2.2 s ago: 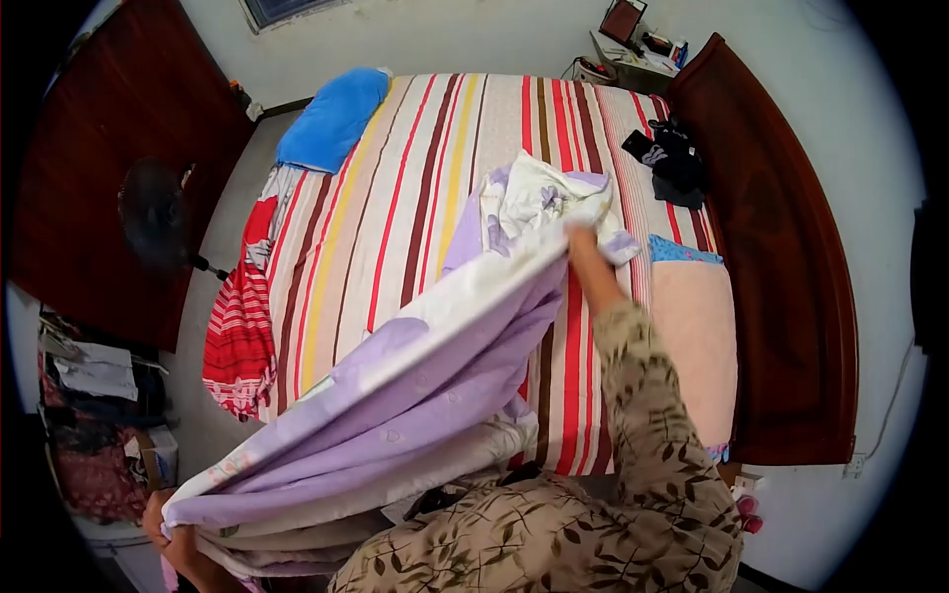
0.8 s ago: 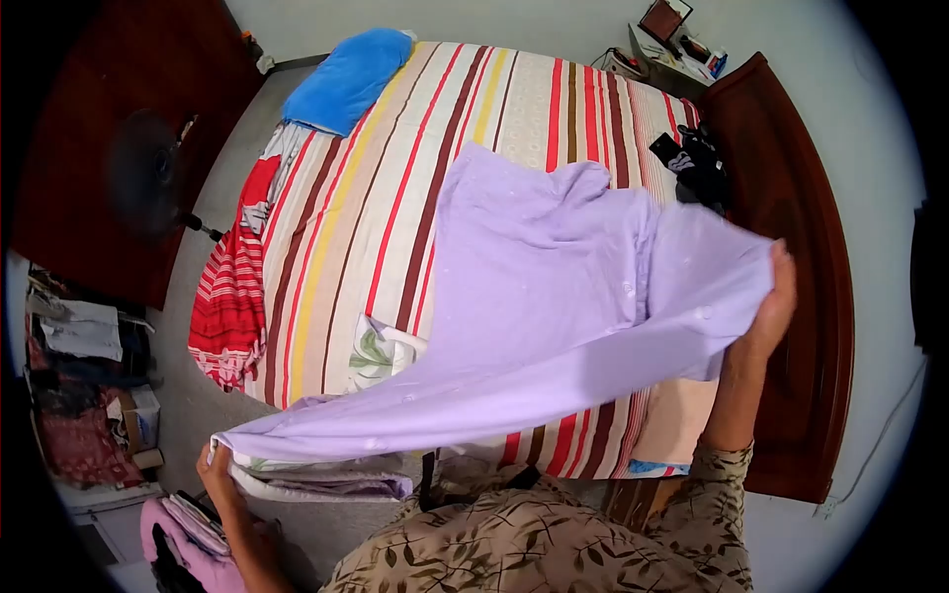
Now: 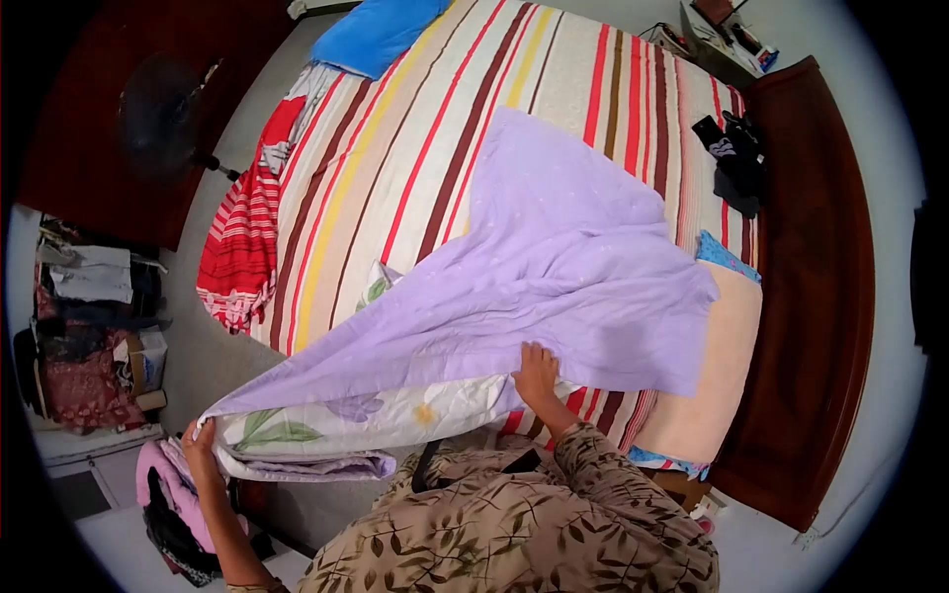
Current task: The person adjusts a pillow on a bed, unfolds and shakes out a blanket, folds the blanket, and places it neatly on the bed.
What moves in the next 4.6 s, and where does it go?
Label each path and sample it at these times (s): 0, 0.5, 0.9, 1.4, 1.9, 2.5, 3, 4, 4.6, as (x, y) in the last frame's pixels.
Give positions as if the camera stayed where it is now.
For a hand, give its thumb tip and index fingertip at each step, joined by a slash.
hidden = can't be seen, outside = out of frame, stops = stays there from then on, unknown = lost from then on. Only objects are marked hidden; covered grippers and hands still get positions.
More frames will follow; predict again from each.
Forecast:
purple and white floral blanket: (512, 304) (478, 307) (443, 324) (433, 329) (442, 329) (487, 387) (344, 227) (533, 256) (538, 255)
left hand: (210, 423)/(213, 425) (232, 459)/(233, 456) (267, 492)/(269, 498) (277, 513)/(281, 516) (279, 506)/(282, 508) (285, 376)/(274, 366) unknown
right hand: (518, 371)/(527, 345) (560, 349)/(561, 344) (466, 223)/(459, 222) (440, 261)/(416, 251) (490, 252)/(481, 248) (658, 359)/(658, 354) unknown

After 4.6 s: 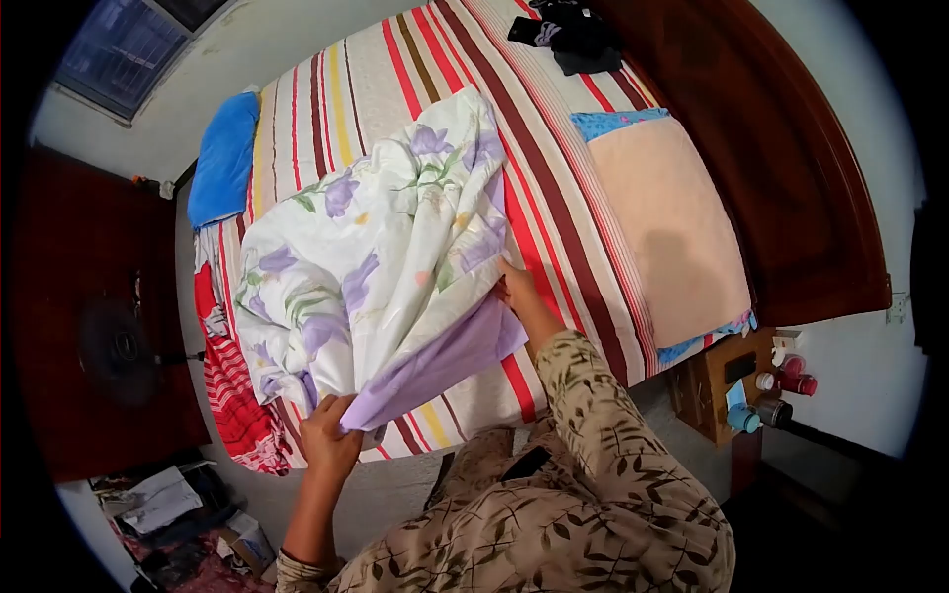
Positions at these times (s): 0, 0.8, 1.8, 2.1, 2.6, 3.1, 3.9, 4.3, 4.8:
purple and white floral blanket: (385, 267) (406, 278) (434, 298) (340, 111) (444, 308) (340, 365) (237, 439) (272, 433) (219, 322)
left hand: (357, 419)/(357, 398) (340, 420)/(342, 401) (399, 430)/(394, 413) (270, 401)/(270, 389) (452, 479)/(436, 442) (323, 484)/(324, 470) (271, 466)/(250, 455) (266, 413)/(256, 396) (30, 320)/(29, 292)
right hand: (499, 259)/(498, 268) (493, 341)/(501, 346) (623, 307)/(630, 300) unknown

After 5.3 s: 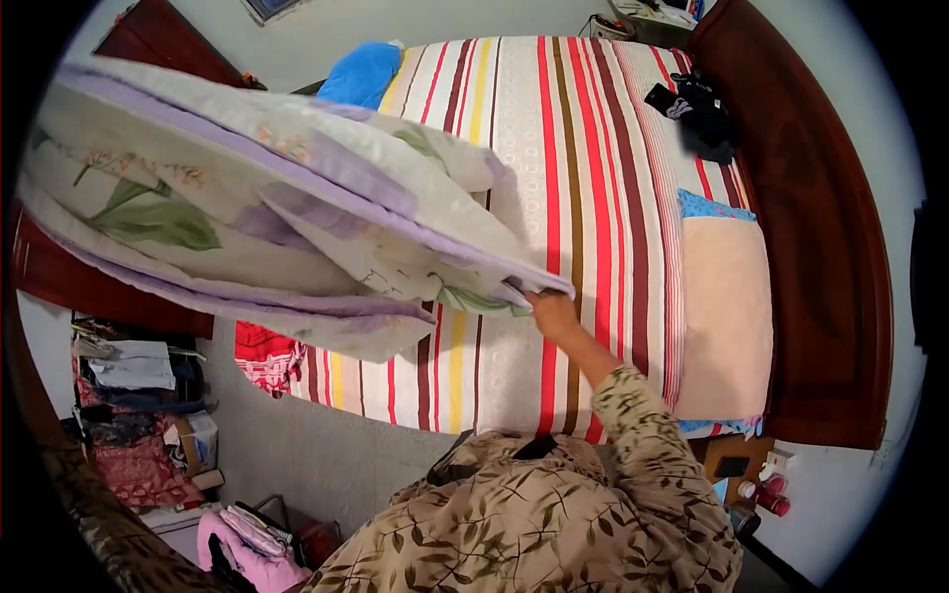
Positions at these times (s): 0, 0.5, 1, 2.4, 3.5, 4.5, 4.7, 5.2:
purple and white floral blanket: (289, 208) (354, 265) (329, 306) (424, 163) (445, 72) (505, 276) (519, 280) (531, 275)
right hand: (536, 313)/(532, 295) (725, 243)/(726, 219) (663, 309)/(673, 297) unknown

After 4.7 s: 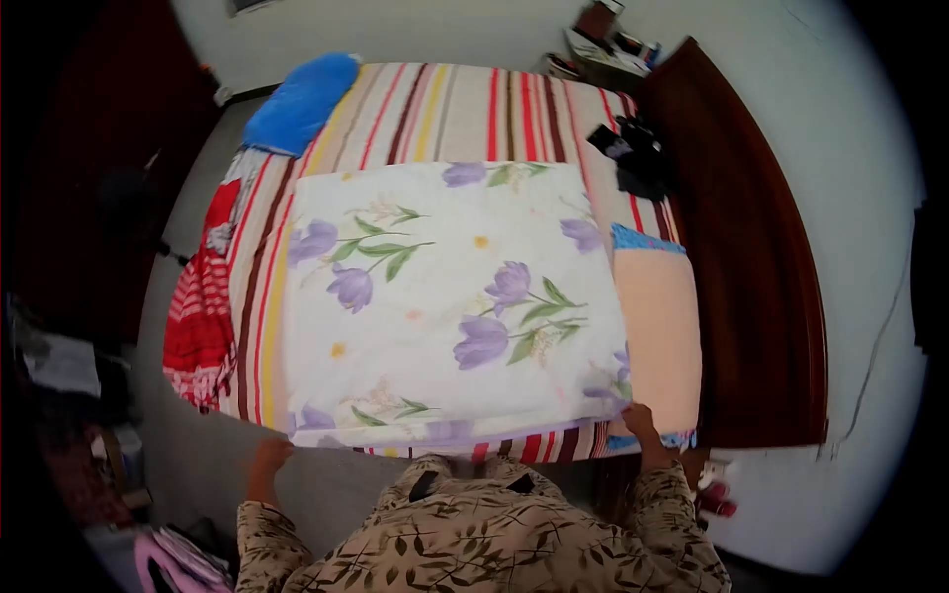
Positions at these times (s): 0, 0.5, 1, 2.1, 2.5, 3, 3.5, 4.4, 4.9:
black smartphone: (672, 479) (672, 479) (677, 474) (706, 462) (764, 438) (789, 440) (780, 452) (691, 464) (687, 466)
left hand: (294, 451)/(289, 445) (428, 431)/(431, 424) (441, 496)/(440, 495) (536, 498)/(528, 492) (515, 486)/(512, 477) (498, 481)/(500, 474) (521, 479)/(518, 470) (520, 520)/(512, 516) (500, 527)/(495, 526)
right hand: (621, 413)/(622, 412) (556, 485)/(556, 482) (651, 485)/(653, 487) (712, 462)/(695, 458) (771, 444)/(761, 425) (791, 452)/(786, 426) (781, 464)/(777, 440) (685, 463)/(688, 458) (669, 472)/(670, 468)

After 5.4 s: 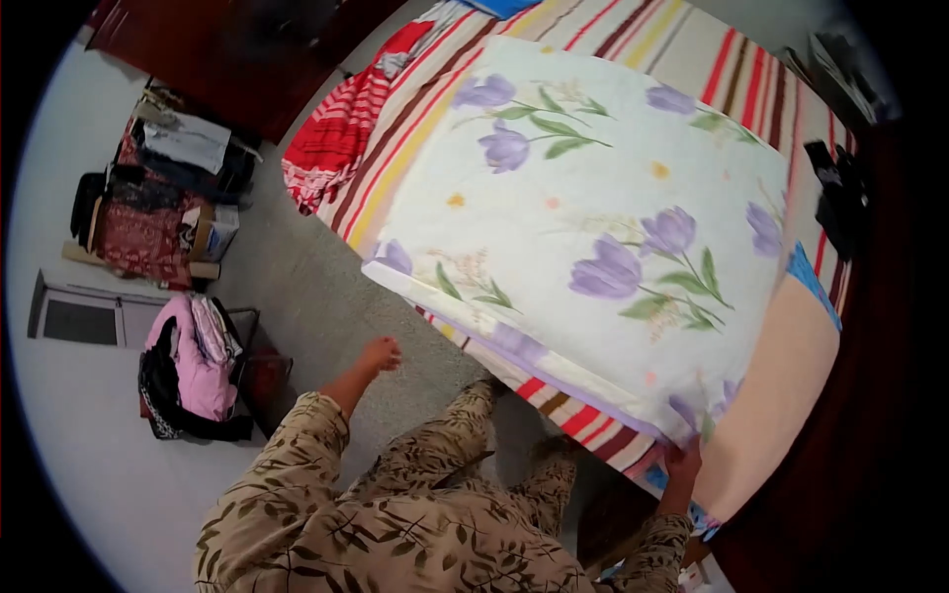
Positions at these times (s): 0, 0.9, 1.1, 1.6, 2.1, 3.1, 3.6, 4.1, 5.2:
purple and white floral blanket: (586, 222) (564, 207) (564, 208) (575, 214) (570, 236) outside (588, 173) (557, 256) (606, 187)
left hand: (397, 340)/(397, 342) (390, 258)/(377, 252) (391, 263)/(383, 257) (396, 268)/(393, 262) (342, 277)/(341, 275) outside (318, 178)/(322, 183) (282, 289)/(289, 271) (458, 160)/(444, 140)
right hand: (699, 434)/(686, 432) (699, 414)/(698, 416) (694, 404)/(694, 408) (702, 447)/(710, 443) (692, 476)/(699, 470) unknown

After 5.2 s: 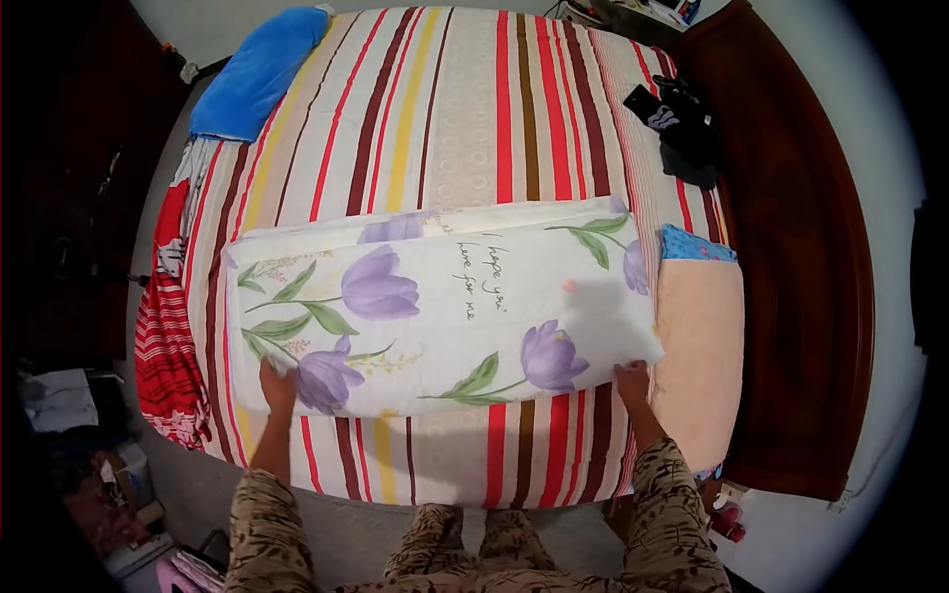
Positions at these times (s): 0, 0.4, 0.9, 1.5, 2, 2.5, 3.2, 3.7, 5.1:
purple and white floral blanket: (445, 311) (430, 312) (445, 348) (466, 393) (490, 388) (491, 396) (418, 401) (366, 400) (355, 399)
left hand: (291, 371)/(264, 356) (303, 398)/(317, 399) (285, 430)/(293, 427) (430, 411)/(415, 381) (491, 404)/(489, 372) (540, 380)/(542, 354) (437, 430)/(450, 415) (379, 434)/(361, 424) (378, 441)/(364, 419)
right hand: (617, 368)/(632, 361) (638, 343)/(660, 333) (655, 406)/(658, 397) (546, 385)/(564, 350) (597, 427)/(597, 429) (633, 437)/(622, 428) (461, 500)/(459, 478) (419, 440)/(417, 415) (491, 409)/(491, 403)

